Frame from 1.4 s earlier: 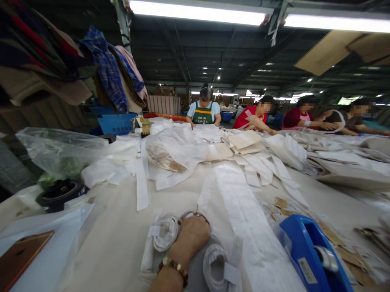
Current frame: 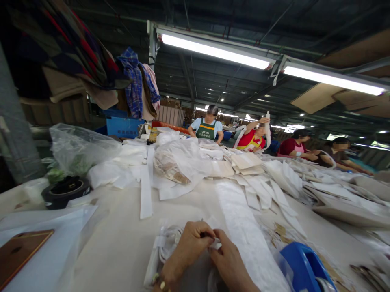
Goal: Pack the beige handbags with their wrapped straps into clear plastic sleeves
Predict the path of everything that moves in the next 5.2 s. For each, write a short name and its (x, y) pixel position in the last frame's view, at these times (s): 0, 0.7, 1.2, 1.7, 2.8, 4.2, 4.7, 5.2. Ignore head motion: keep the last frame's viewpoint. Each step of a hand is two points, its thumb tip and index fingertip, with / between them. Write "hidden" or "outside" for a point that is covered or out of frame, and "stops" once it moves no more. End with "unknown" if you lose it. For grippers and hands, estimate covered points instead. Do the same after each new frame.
translucent wrapping strip: (214, 239) (200, 223) (200, 241) (193, 290) outside outside outside outside
left hand: (209, 240)/(216, 241) (199, 213)/(202, 211) (191, 223)/(201, 217) (188, 210)/(198, 209) outside outside outside outside
right hand: (213, 246)/(208, 233) (206, 234)/(204, 226) (200, 275)/(196, 269) outside outside unknown

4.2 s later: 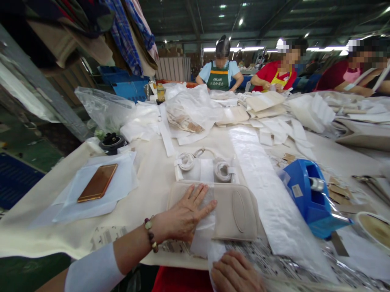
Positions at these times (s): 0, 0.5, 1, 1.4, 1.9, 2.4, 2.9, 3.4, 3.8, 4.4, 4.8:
translucent wrapping strip: (206, 221) (208, 224) (207, 224) (208, 226) (205, 216) (207, 222) (207, 229) (205, 220) (208, 212) stops
left hand: (191, 235)/(215, 203) (206, 235)/(213, 204) (207, 236)/(214, 204) (204, 236)/(214, 204) (200, 236)/(214, 203) (209, 235)/(212, 198) (208, 233)/(211, 197) (206, 227)/(212, 198) (203, 226)/(208, 208) (200, 235)/(204, 241) (196, 233)/(207, 240)

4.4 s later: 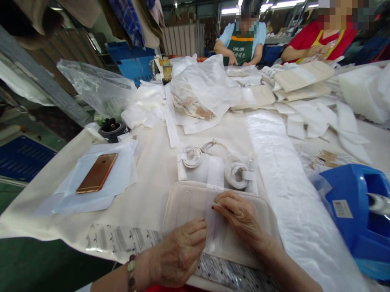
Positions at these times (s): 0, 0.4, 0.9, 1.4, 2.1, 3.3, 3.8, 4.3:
translucent wrapping strip: (213, 221) (211, 223) (211, 223) (211, 222) (213, 204) (214, 210) stops
left hand: (200, 253)/(205, 261) (196, 249)/(208, 258) (198, 241)/(202, 258) (199, 256)/(203, 265) (211, 230)/(218, 221) (210, 226)/(217, 215) (210, 226)/(217, 214) (212, 229)/(217, 212)
right hand: (214, 204)/(217, 213) (215, 204)/(215, 211) (215, 205)/(215, 212) (215, 200)/(215, 207) (217, 196)/(215, 206) outside outside (256, 259)/(263, 276)

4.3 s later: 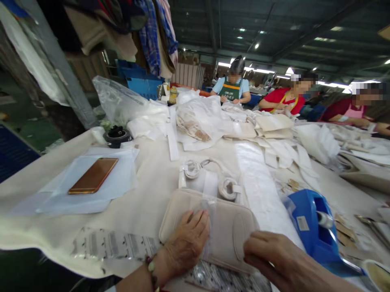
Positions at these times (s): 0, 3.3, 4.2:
right hand: (246, 250)/(251, 265) (258, 253)/(262, 271) (212, 194)/(207, 195)

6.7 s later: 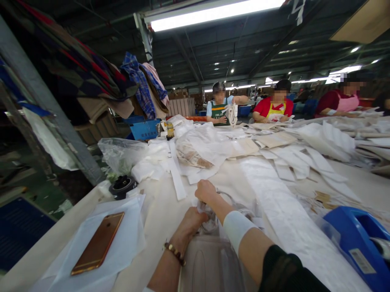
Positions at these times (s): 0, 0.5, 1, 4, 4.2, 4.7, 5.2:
beige handbag with wrapped straps: (210, 255) (240, 273) (240, 270) hidden (233, 250) outside outside
left hand: (206, 219)/(206, 220) (218, 208)/(212, 197) (259, 214)/(248, 200) unknown
right hand: (192, 189)/(196, 184) (249, 190)/(252, 194) (247, 198)/(250, 200) outside outside outside (374, 227)/(365, 230)

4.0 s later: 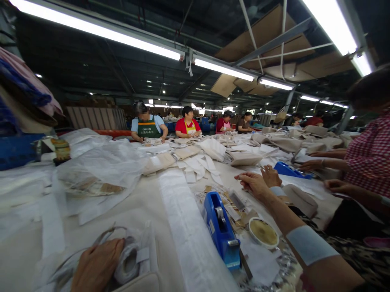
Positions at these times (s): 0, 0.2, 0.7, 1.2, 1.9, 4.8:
beige handbag with wrapped straps: hidden (119, 285) outside outside outside hidden
brown hang tag with string: (236, 200) (232, 198) (195, 236) (159, 268) (157, 283) hidden
right hand: (236, 172)/(236, 176) (232, 171)/(233, 176) (196, 192)/(199, 193) (159, 211)/(163, 214) (155, 218)/(159, 220) unknown

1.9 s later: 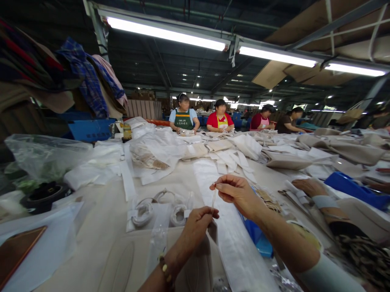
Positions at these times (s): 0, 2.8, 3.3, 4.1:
beige handbag with wrapped straps: (155, 255) hidden hidden (157, 227)
brown hang tag with string: (212, 230) hidden hidden (173, 190)

